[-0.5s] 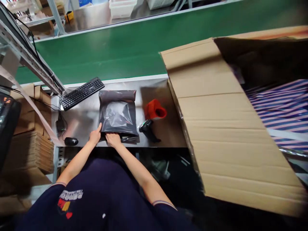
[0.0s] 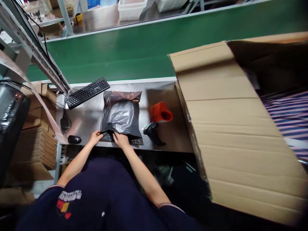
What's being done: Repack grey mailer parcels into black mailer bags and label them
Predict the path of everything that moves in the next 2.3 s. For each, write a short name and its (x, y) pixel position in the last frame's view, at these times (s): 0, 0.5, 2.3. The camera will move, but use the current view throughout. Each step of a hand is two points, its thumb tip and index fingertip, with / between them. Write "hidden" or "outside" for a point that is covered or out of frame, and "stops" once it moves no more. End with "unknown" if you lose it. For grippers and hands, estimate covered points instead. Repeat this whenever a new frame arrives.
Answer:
left hand: (104, 135)/(102, 132) (104, 136)/(100, 139) (96, 132)/(103, 129)
right hand: (113, 136)/(112, 133) (116, 131)/(118, 129) (159, 158)/(152, 151)

